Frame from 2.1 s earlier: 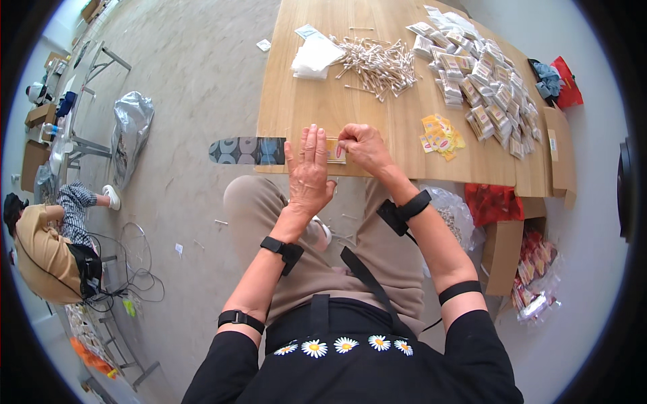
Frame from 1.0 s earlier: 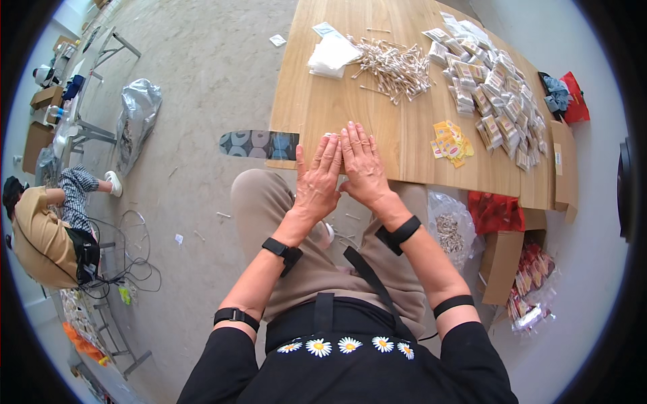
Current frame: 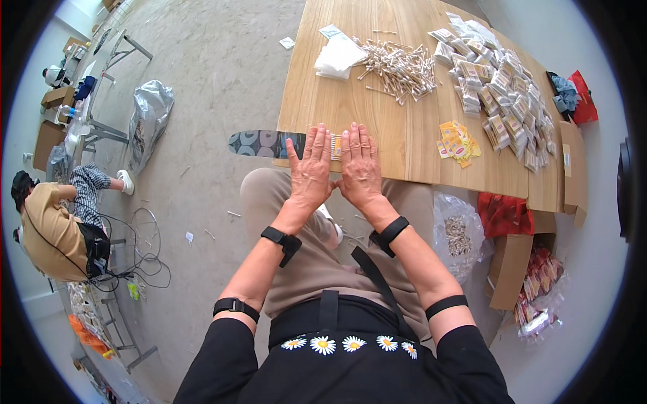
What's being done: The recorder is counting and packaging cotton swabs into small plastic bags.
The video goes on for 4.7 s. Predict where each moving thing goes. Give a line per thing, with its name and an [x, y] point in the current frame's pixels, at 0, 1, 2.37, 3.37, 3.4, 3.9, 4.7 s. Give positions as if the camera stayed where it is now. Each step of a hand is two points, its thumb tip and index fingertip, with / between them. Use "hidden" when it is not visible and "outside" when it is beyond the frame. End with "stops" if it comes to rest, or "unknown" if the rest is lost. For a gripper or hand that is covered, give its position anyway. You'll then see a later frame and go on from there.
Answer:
small clear plastic bag: hidden hidden [334, 40] [348, 182] [351, 182] [334, 134] [317, 67]
left hand: [337, 183]/[328, 134] [277, 156]/[254, 137] [324, 53]/[320, 51] [350, 202]/[346, 193] [350, 205]/[348, 196] [338, 128]/[339, 136] [319, 67]/[310, 72]

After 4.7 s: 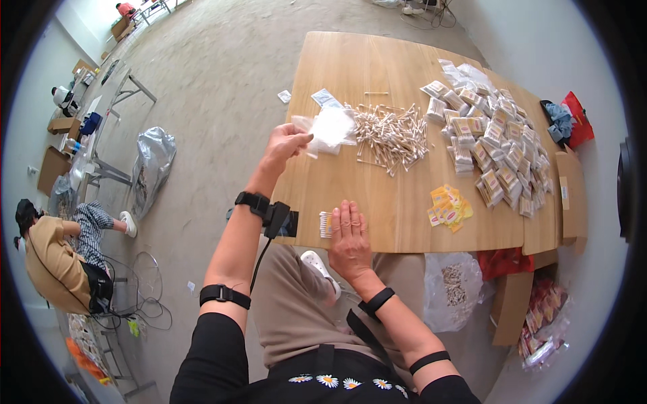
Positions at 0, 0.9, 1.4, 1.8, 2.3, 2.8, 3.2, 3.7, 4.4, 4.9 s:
row of cotton swabs: [327, 225] [332, 220] [328, 220] [325, 219] [332, 219] [341, 213] [341, 217] [342, 216] [341, 216] hidden
yellow paper label: [330, 225] [335, 219] hidden hidden hidden hidden hidden [345, 216] [345, 216] hidden
small clear plastic bag: [311, 136] [299, 171] [348, 138] [328, 139] [267, 184] [217, 205] [220, 202] stops
left hand: [314, 136]/[305, 141] [304, 172]/[299, 174] [362, 142]/[357, 147] [337, 140]/[333, 143] [280, 194]/[274, 196] [225, 206]/[222, 205] [231, 204]/[226, 207] stops
right hand: [336, 236]/[339, 209] [339, 235]/[343, 206] [337, 235]/[342, 208] [335, 235]/[339, 211] [339, 234]/[343, 205] [343, 232]/[351, 199] stops

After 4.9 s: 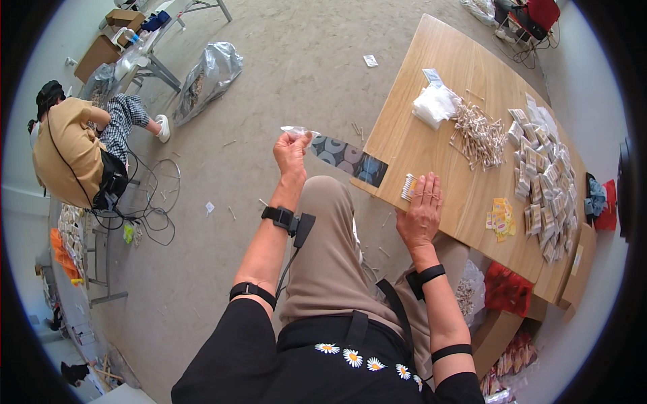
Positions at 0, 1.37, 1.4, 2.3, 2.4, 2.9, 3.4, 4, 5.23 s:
row of cotton swabs: hidden [408, 188] [408, 188] [406, 188] [406, 188] [406, 187] [382, 176] [364, 167] [357, 160]
yellow paper label: hidden [412, 188] [412, 188] [410, 189] [410, 188] [409, 187] [385, 177] [366, 168] hidden
small clear plastic bag: [298, 133] [308, 133] [310, 133] [331, 150] [332, 153] [338, 151] [342, 162] [325, 148] [326, 146]
left hand: [311, 133]/[302, 139] [324, 142]/[314, 136] [325, 143]/[315, 136] [347, 165]/[335, 166] [340, 175]/[328, 173] [355, 161]/[348, 151] [351, 159]/[346, 153] [351, 153]/[352, 148] [353, 155]/[352, 153]

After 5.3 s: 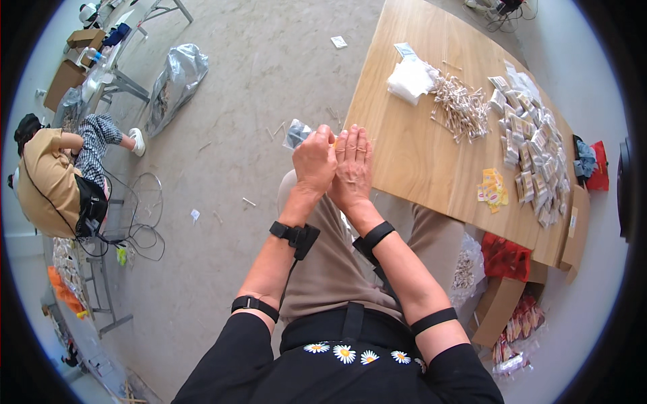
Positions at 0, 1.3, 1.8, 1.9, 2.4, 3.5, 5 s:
small clear plastic bag: [300, 136] [307, 138] [309, 139] [308, 139] [309, 139] [308, 138] [319, 144]
left hand: [330, 142]/[329, 141] [320, 130]/[319, 134] [321, 131]/[317, 134] [321, 131]/[317, 134] [324, 131]/[323, 135] [318, 130]/[318, 133] [381, 170]/[374, 153]
right hand: [332, 164]/[346, 132] [331, 159]/[344, 132] [325, 174]/[352, 134] [327, 180]/[357, 136] [327, 178]/[353, 135] [328, 177]/[346, 137] [404, 145]/[425, 121]

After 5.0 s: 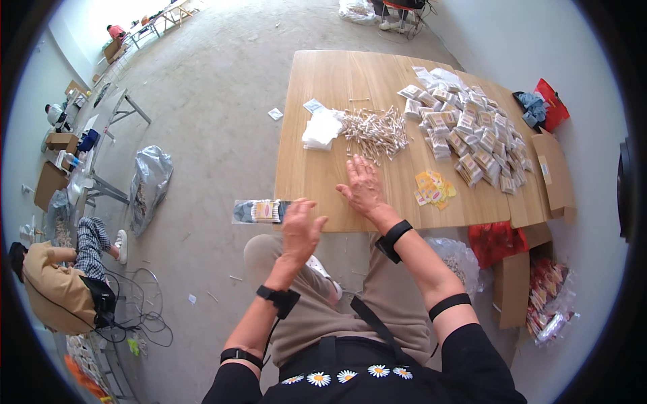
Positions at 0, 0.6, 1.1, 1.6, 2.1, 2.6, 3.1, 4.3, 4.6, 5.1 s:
small bunch of cotton swabs: hidden hidden hidden [350, 175] [346, 203] stops
left hand: [319, 217]/[309, 204] [339, 215]/[329, 196] [339, 211]/[329, 192] [339, 211]/[327, 192] [343, 219]/[339, 197] stops
right hand: [339, 188]/[349, 160] [318, 154]/[331, 142] [344, 179]/[349, 160] [353, 188]/[357, 178] [380, 167]/[384, 162] [382, 164]/[378, 156] [357, 174]/[361, 171] [361, 188]/[360, 186] [366, 164]/[366, 162] [359, 190]/[364, 186]

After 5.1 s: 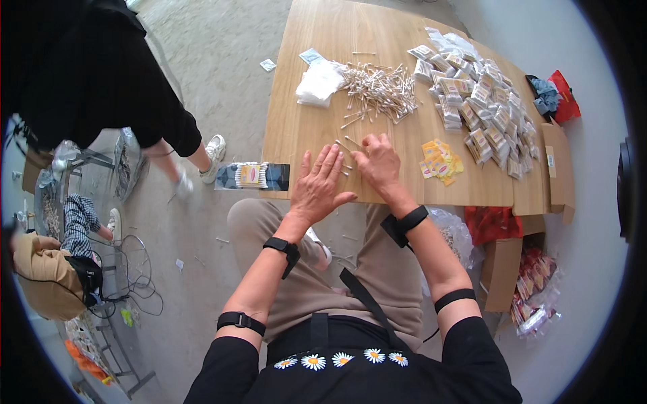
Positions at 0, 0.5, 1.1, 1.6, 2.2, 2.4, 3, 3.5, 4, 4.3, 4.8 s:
right hand: [359, 151]/[364, 146] [356, 126]/[355, 118] [353, 131]/[355, 132] [358, 148]/[360, 145] [374, 120]/[379, 120] [386, 142]/[390, 142] [367, 142]/[367, 142] [346, 155]/[350, 154] [363, 123]/[368, 125] [362, 149]/[366, 149] [368, 140]/[370, 138]

